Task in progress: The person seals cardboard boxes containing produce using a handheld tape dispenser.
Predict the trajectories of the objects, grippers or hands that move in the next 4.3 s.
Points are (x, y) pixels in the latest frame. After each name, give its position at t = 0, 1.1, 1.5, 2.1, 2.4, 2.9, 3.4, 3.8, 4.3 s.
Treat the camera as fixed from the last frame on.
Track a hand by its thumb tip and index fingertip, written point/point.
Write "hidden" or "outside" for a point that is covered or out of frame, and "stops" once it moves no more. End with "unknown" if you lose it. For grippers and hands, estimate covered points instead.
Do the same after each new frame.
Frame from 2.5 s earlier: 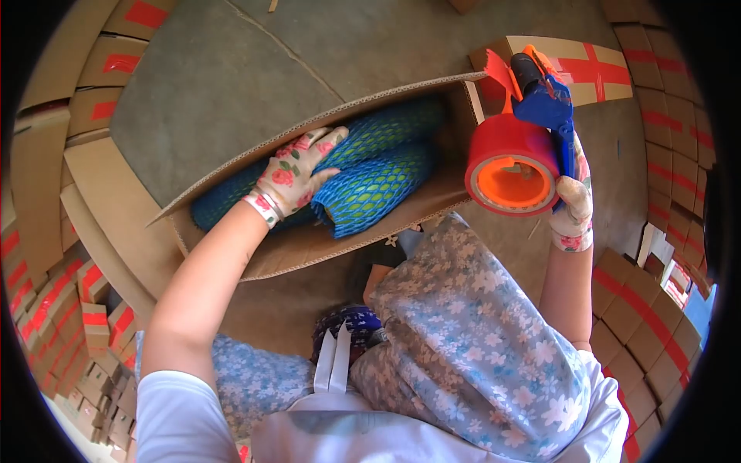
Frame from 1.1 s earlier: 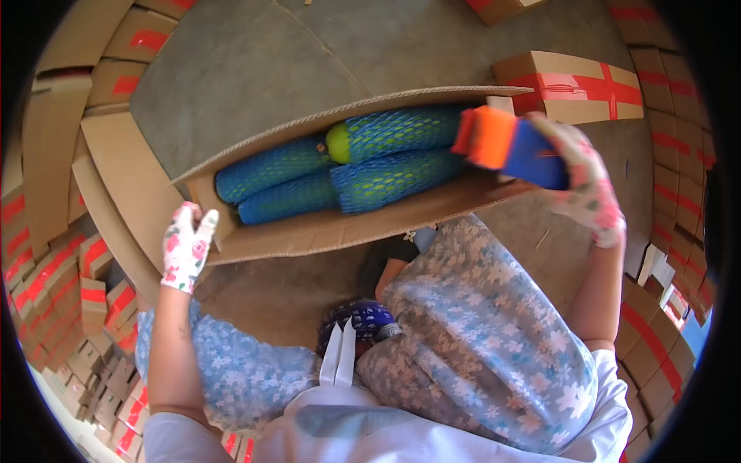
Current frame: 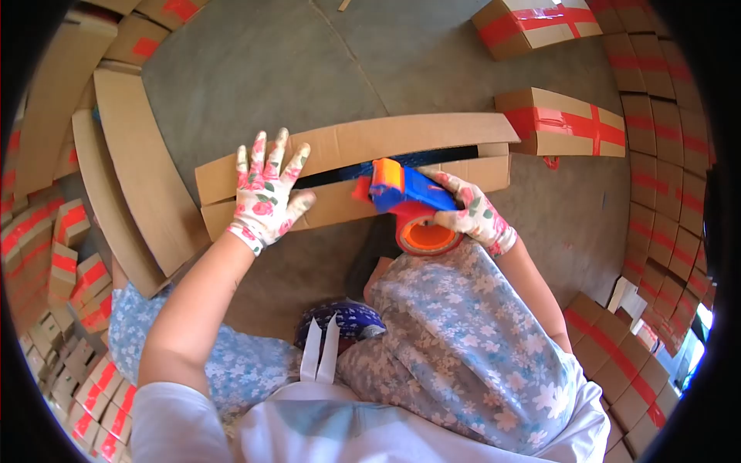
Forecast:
blue and orange tape dispenser with red tape: (411, 206) (266, 129) (257, 179) (245, 176) (245, 177) (233, 182) (241, 179) (328, 222) (476, 253)
long cardboard produce box: (353, 174) (286, 164) (270, 159) (270, 159) (268, 160) (323, 175) (372, 159) (476, 193) (530, 247)
left hand: (303, 193)/(302, 142) (266, 210)/(235, 154) (223, 200)/(219, 181) (186, 169)/(193, 178) (236, 165)/(235, 171) (192, 183)/(199, 171) (296, 106)/(305, 95) (491, 155)/(441, 159) (484, 155)/(433, 162)
right hand: (438, 216)/(419, 175) (281, 142)/(271, 95) (303, 182)/(245, 147) (283, 195)/(236, 162) (281, 196)/(238, 163) (262, 194)/(241, 169) (268, 191)/(248, 165) (338, 234)/(304, 192) (494, 290)/(486, 256)

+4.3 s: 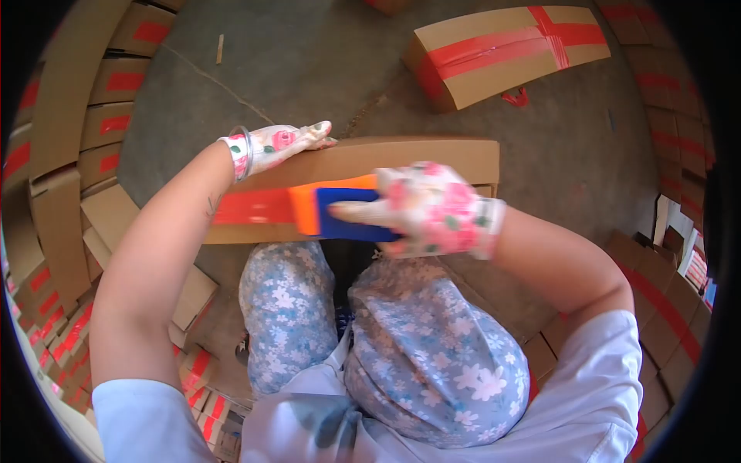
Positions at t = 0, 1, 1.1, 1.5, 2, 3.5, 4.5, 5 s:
blue and orange tape dispenser with red tape: (342, 211) (458, 196) (425, 201) (405, 223) (426, 198) (469, 194) (425, 231) (366, 222)
long cardboard produce box: (347, 191) (346, 191) (323, 193) (308, 186) (310, 187) (328, 182) (344, 201) (332, 197)
left hand: (332, 129)/(331, 148) (324, 169)/(320, 151) (310, 166)/(308, 152) (305, 152)/(309, 151) (311, 160)/(312, 152) (219, 163)/(200, 159) (331, 263)/(310, 225) (323, 180)/(344, 189)
right hand: (393, 245)/(345, 211) (473, 214)/(466, 183) (450, 224)/(435, 194) (453, 250)/(408, 219) (469, 227)/(427, 199) (475, 210)/(492, 176) (435, 261)/(441, 227) (389, 254)/(371, 224)

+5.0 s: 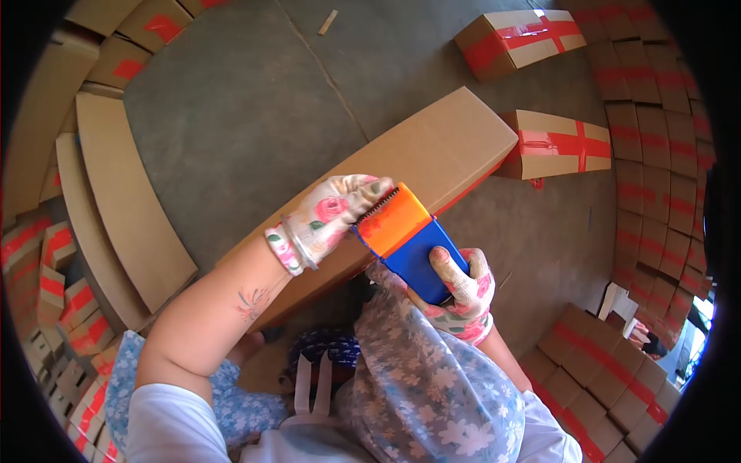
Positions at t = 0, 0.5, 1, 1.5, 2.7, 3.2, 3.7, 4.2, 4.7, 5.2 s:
blue and orange tape dispenser with red tape: (411, 243) (413, 263) (383, 213) (389, 253) (479, 231) (413, 92) (458, 76) (390, 118) (422, 128) (436, 141)
long cardboard produce box: (370, 197) (370, 197) (354, 196) (314, 158) (351, 164) (320, 157) outside outside stops
long cardboard produce box: (119, 208) (119, 208) (119, 208) (119, 208) (119, 208) (119, 208) (119, 208) (103, 178) (224, 150) (261, 194)
left hand: (379, 182)/(392, 199) (306, 124)/(294, 133) (322, 163)/(306, 126) (297, 183)/(266, 131) (289, 257)/(287, 211) (253, 270)/(194, 238) (317, 51)/(306, 12) (113, 172)/(104, 181) (211, 247)/(204, 248) (134, 222)/(132, 225)
right hand: (418, 281)/(434, 248) (420, 310)/(431, 264) (384, 259)/(398, 210) (391, 292)/(407, 247) (491, 244)/(497, 215) (433, 105)/(439, 79) (495, 99)/(474, 82) (442, 136)/(423, 98) (449, 165)/(473, 103) (472, 179)/(458, 117)

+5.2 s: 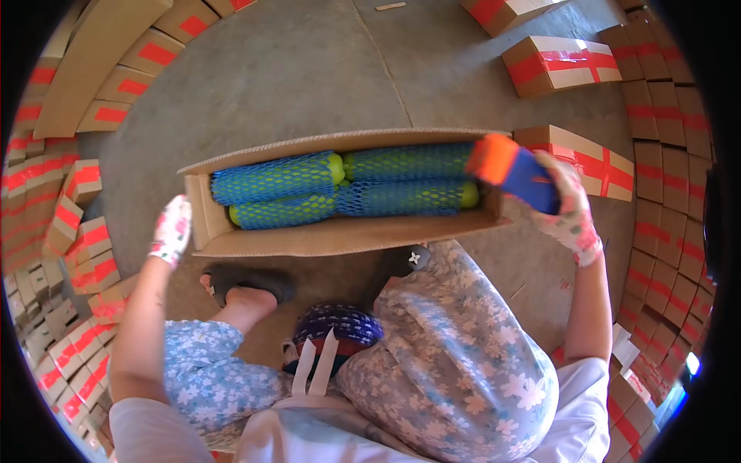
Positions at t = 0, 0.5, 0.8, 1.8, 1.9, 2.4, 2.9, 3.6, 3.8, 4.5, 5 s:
blue and orange tape dispenser with red tape: (513, 174) (463, 156) (385, 230) (250, 221) (257, 213) (271, 210) (292, 207) (255, 208) (241, 205) (239, 200) (299, 205)
long cardboard produce box: (345, 192) (345, 184) (350, 182) (349, 186) (335, 177) (335, 177) (335, 177) (335, 177) (332, 176) (339, 178) (362, 191)
left hand: (187, 195)/(184, 198) (255, 230)/(237, 219) (255, 212)/(245, 186) (253, 229)/(237, 200) (226, 222)/(231, 210) (187, 213)/(198, 217) (252, 199)/(274, 191) (176, 205)/(184, 210) (196, 198)/(200, 205) (223, 166)/(225, 149) (319, 148)/(325, 163)
right hand: (534, 208)/(534, 158) (482, 202)/(474, 149) (405, 227)/(386, 205) (300, 225)/(248, 194) (302, 221)/(252, 194) (312, 217)/(261, 199) (329, 213)/(283, 194) (290, 220)/(248, 195) (271, 224)/(239, 192) (248, 206)/(251, 192) (336, 219)/(290, 200)

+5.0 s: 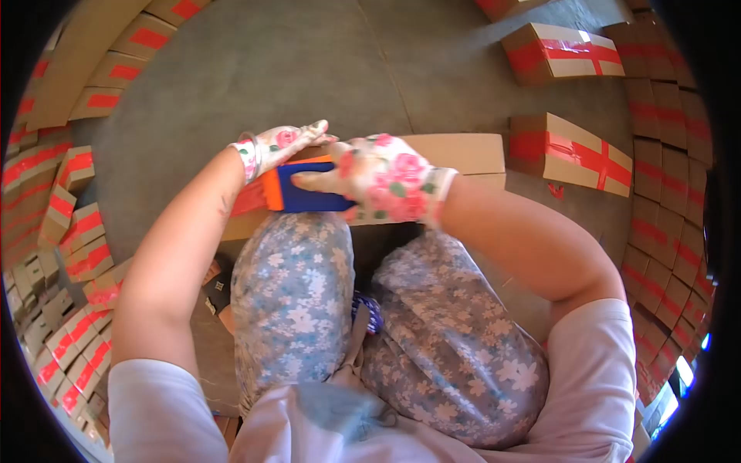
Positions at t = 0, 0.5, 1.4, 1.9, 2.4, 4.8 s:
blue and orange tape dispenser with red tape: (304, 188) (513, 185) (381, 176) (452, 174) (424, 161) (432, 196)
long cardboard produce box: (365, 179) (368, 176) (276, 172) (271, 178) (313, 169) (394, 172)
left hand: (328, 127)/(331, 146) (334, 157)/(321, 147) (260, 145)/(255, 135) (267, 152)/(264, 141) (246, 147)/(227, 130) (374, 131)/(368, 138)
right hand: (345, 205)/(295, 182) (543, 208)/(519, 184) (418, 198)/(389, 170) (477, 190)/(452, 171) (442, 167)/(430, 154) (449, 231)/(444, 193)

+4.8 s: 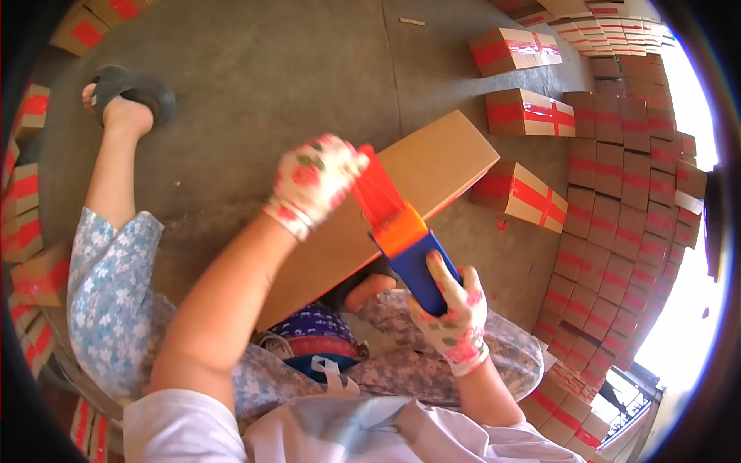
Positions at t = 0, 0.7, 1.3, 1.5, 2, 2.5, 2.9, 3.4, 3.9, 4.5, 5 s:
blue and orange tape dispenser with red tape: (415, 255) (385, 185) (411, 248) (367, 194) (350, 157) (516, 178) (505, 107) (531, 175) (532, 155) (522, 172) (517, 174)
long cardboard produce box: (370, 214) (371, 202) (342, 137) (320, 111) (351, 115) (399, 166) (348, 159) (458, 130) (469, 132) (484, 139) (641, 107)
left hand: (357, 156)/(345, 162) (327, 170)/(310, 140) (295, 114)/(272, 102) (268, 74)/(254, 81) (289, 100)/(274, 88) (271, 233)/(242, 191) (196, 192)/(184, 195) (319, 69)/(299, 75) (317, 73)/(317, 86) (321, 75)/(312, 92) (479, 119)/(472, 116)
right hand: (426, 295)/(436, 257) (387, 221)/(400, 178) (405, 275)/(419, 238) (367, 225)/(376, 190) (347, 171)/(353, 158) (533, 178)/(518, 154) (519, 111)/(514, 99) (547, 180)/(536, 171) (549, 164)/(538, 154) (539, 181)/(533, 172) (526, 205)/(530, 191)

